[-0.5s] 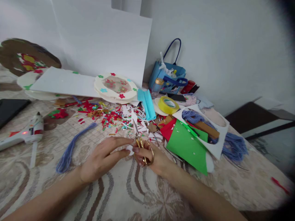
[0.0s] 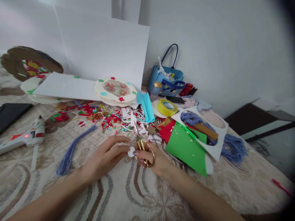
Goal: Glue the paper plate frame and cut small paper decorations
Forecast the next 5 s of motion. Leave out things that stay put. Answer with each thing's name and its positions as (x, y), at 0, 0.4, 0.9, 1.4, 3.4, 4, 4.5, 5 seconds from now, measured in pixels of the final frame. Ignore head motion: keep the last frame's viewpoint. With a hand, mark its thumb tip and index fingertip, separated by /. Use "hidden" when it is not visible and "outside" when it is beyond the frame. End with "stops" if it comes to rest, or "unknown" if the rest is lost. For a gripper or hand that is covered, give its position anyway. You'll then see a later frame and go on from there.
gold-handled scissors: (142, 147) (143, 145) (149, 137) (155, 130) (148, 129) stops
small paper circle: (131, 152) (127, 145) (123, 140) (122, 139) (121, 136) (120, 138) (123, 140) (131, 158)
black marker with pink end: hidden hidden hidden hidden hidden (227, 128) (149, 123) (143, 133)
black marker cap: hidden hidden hidden hidden hidden (215, 130) (138, 135) (131, 141)
left hand: (124, 151)/(130, 150) (126, 147)/(127, 147) (124, 142)/(125, 137) (126, 140)/(124, 142) (122, 138)/(120, 139) (122, 139)/(121, 140) (124, 138)/(125, 143) (130, 156)/(131, 159)
right hand: (134, 153)/(136, 153) (137, 143)/(136, 151) (144, 139)/(149, 145) (154, 133)/(157, 134) (216, 132)/(212, 133) (249, 123)/(248, 125) (152, 114)/(151, 118) (131, 134)/(133, 139)

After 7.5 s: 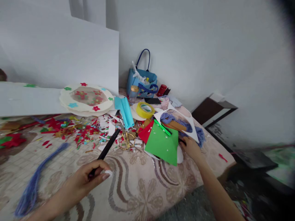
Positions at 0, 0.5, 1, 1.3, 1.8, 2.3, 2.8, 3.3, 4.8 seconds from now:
small paper circle: (109, 173) (110, 181) (109, 176) (108, 171) (107, 170) (108, 173) (105, 171) hidden hidden
black marker with pink end: (106, 152) (110, 155) (108, 151) (106, 149) (104, 149) (106, 150) (107, 148) (106, 153) (106, 162)
black marker cap: (93, 173) (95, 177) (97, 174) (95, 171) (92, 170) (94, 172) (95, 160) (93, 158) hidden
left hand: (109, 174)/(108, 176) (110, 182)/(110, 185) (110, 175)/(110, 178) (107, 173)/(107, 175) (107, 170)/(107, 173) (108, 173)/(107, 176) (103, 171)/(108, 172) (96, 165)/(102, 166) (99, 173)/(104, 175)
right hand: (181, 142)/(181, 141) (128, 160)/(123, 152) (103, 153)/(103, 152) (142, 115)/(139, 115) (160, 184)/(160, 197) (151, 160)/(147, 161) (113, 140)/(116, 132) (116, 154)/(113, 151) (106, 165)/(111, 163)

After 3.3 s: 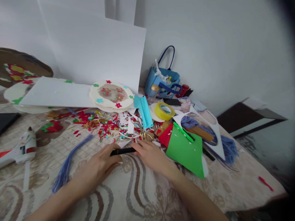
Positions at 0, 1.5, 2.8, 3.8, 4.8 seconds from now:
black marker with pink end: (126, 150) (125, 159) (126, 164) (126, 165) (135, 156)
black marker cap: (114, 153) hidden hidden hidden (140, 172)
left hand: (117, 161)/(122, 163) (119, 169)/(123, 172) (118, 164)/(118, 166) (114, 163)/(115, 167) (123, 166)/(124, 151)
right hand: (135, 153)/(132, 150) (126, 163)/(130, 161) (127, 169)/(131, 167) (125, 171)/(129, 170) (134, 157)/(130, 159)

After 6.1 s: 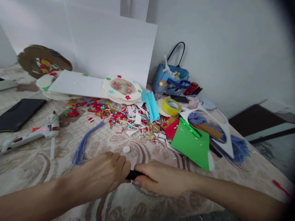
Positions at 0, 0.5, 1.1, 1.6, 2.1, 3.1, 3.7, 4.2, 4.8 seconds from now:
small paper circle: (126, 149) (126, 149) (126, 149) (126, 149) (132, 139) (129, 138) stops
black marker with pink end: (136, 175) (155, 152) (148, 141) (162, 133) (161, 147) (153, 156) (153, 156) (156, 153) (156, 153)
black marker cap: hidden (107, 145) (119, 140) hidden hidden (116, 141) stops
left hand: (123, 172)/(122, 177) (108, 149)/(102, 153) (120, 141)/(122, 136) (126, 149)/(127, 149) (132, 140)/(131, 141) (128, 139)/(129, 140) (130, 139)/(129, 140) (126, 138)/(128, 140) (127, 138)/(129, 137)
right hand: (133, 184)/(137, 187) (153, 156)/(152, 154) (145, 137)/(142, 138) (156, 135)/(153, 128) (150, 145)/(148, 138) (144, 154)/(140, 145) (144, 153)/(140, 144) (146, 150)/(142, 143) (147, 150)/(143, 142)

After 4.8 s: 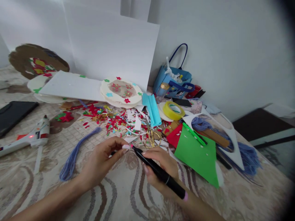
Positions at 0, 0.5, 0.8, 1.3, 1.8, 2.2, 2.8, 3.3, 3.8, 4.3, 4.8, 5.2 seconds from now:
black marker with pink end: (159, 171) (157, 173) (157, 174) (159, 171) (159, 171) (154, 175) (158, 172) (159, 171) (157, 174) (156, 173) (159, 171) (156, 173)
right hand: (148, 167)/(143, 158) (145, 169)/(141, 158) (144, 170)/(140, 159) (146, 167)/(142, 158) (146, 168)/(143, 156) (142, 170)/(138, 159) (144, 168)/(140, 157) (146, 167)/(142, 157) (145, 169)/(142, 158) (144, 168)/(141, 158) (147, 166)/(144, 154) (144, 168)/(139, 157)

